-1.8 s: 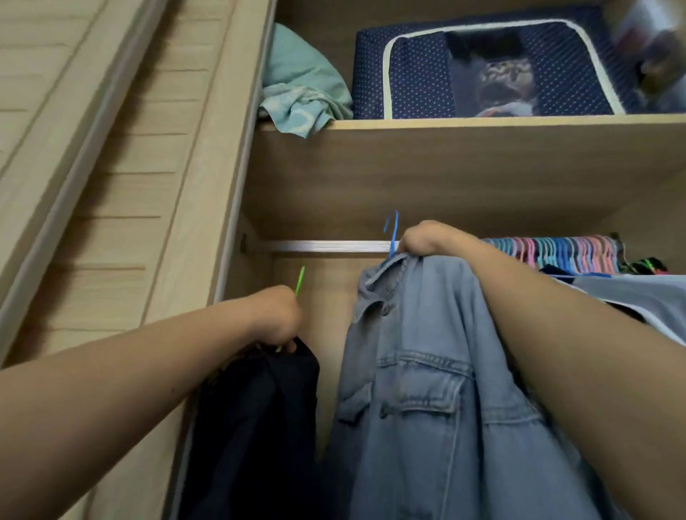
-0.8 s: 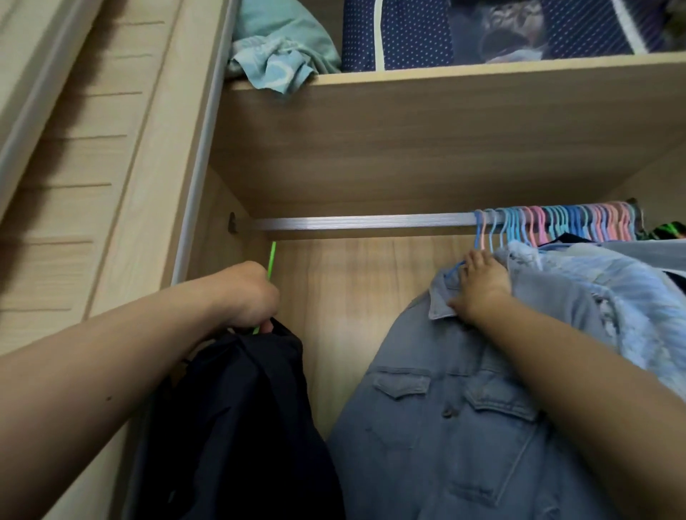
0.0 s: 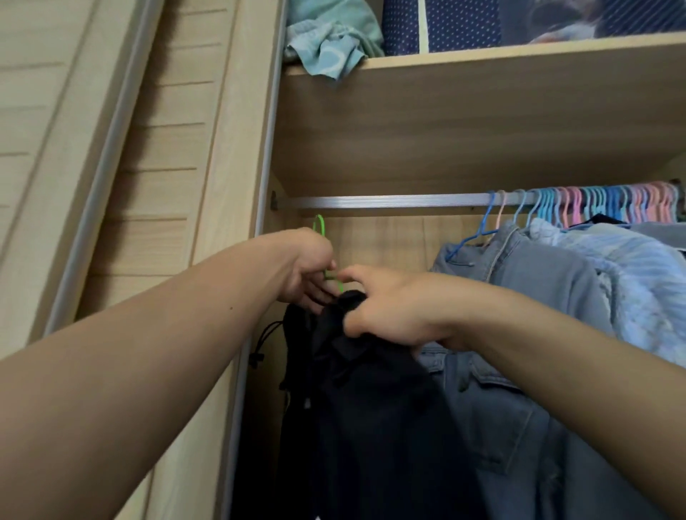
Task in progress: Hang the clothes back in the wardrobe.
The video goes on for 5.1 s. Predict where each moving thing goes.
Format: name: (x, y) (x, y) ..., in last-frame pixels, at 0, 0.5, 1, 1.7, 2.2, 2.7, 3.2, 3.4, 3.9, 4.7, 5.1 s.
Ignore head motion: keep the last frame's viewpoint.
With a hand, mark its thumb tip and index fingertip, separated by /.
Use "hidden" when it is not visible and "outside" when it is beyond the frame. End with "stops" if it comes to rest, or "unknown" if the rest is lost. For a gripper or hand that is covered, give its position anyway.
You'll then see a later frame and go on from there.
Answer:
black hooded jacket: (370, 429) (389, 445) (410, 382) (476, 397) outside stops
left hand: (323, 267)/(339, 280) (336, 266)/(337, 254) (260, 277)/(276, 245) (256, 281)/(267, 256) (261, 284)/(261, 217) unknown
right hand: (340, 324)/(328, 279) (403, 318)/(399, 319) (442, 237)/(443, 237) (519, 246)/(521, 237) (371, 288)/(357, 290) unknown

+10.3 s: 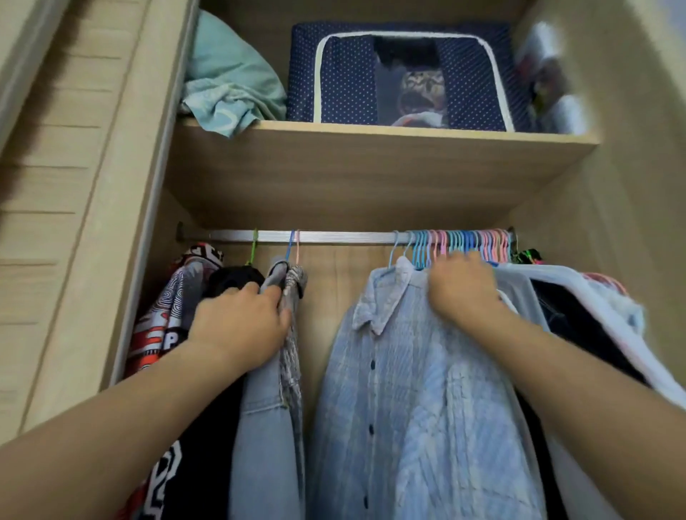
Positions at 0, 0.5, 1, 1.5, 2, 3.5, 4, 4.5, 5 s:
grey denim jacket: (263, 418) (224, 434) (257, 445) (214, 488) stops
black hooded jacket: (198, 440) (186, 318) stops
light blue plaid shirt: (418, 397) (284, 423) (284, 443) (234, 317) stops
white sweatshirt: (538, 355) (538, 355) (547, 437) (327, 442) (292, 471) (249, 449) outside stops
black jacket with white stripes: (584, 327) (584, 327) (617, 450) (394, 453) (363, 443) (531, 459) (395, 436) (355, 420) (342, 462)
black pinstriped shirt: hidden hidden hidden (475, 314) (474, 418) hidden (478, 413) (478, 413) (459, 447)
bunch of blue, pink and white shirts: (632, 332) (632, 332) (632, 332) (632, 332) (632, 332) (632, 332) (577, 425) (546, 434) (549, 429)
left hand: (285, 299)/(272, 290) (248, 286)/(249, 270) (311, 310)/(304, 290) (270, 304)/(274, 289) (309, 304)/(309, 286) (238, 300)/(238, 292) (392, 296)/(390, 283) (384, 259)/(371, 282) (447, 294)/(421, 266)
right hand: (438, 280)/(442, 279) (264, 275)/(276, 281) (453, 277)/(492, 286) (297, 287)/(308, 281) (502, 290)/(514, 280) (442, 278)/(429, 265) (529, 289)/(535, 270) (422, 274)/(424, 267) (540, 282)/(536, 270)

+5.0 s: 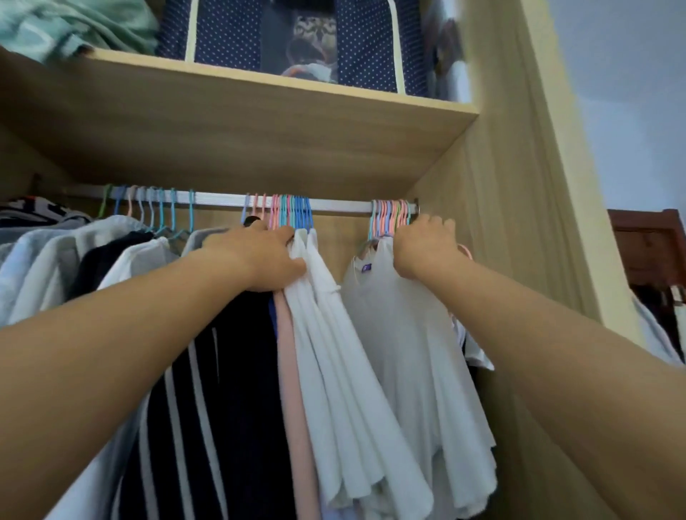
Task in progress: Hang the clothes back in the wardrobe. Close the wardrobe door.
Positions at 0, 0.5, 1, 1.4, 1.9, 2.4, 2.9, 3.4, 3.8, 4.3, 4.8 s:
black jacket with white stripes: (177, 429) (178, 464) (220, 478) (220, 478) (197, 475) (201, 436) hidden hidden hidden hidden hidden
black pinstriped shirt: (252, 407) (242, 442) (242, 442) (242, 442) (242, 442) (242, 442) (242, 442) hidden hidden hidden hidden
bunch of blue, pink and white shirts: (338, 386) (321, 413) (321, 413) (321, 413) (321, 413) (321, 413) (321, 413) (321, 413) (321, 413) hidden hidden
left hand: (306, 258)/(293, 230) (227, 245)/(225, 227) (95, 368)/(94, 293) outside outside outside outside outside outside outside outside
right hand: (410, 250)/(412, 238) (327, 231)/(335, 234) (262, 280)/(291, 247) outside outside outside outside outside/(362, 498) outside/(595, 512) outside outside

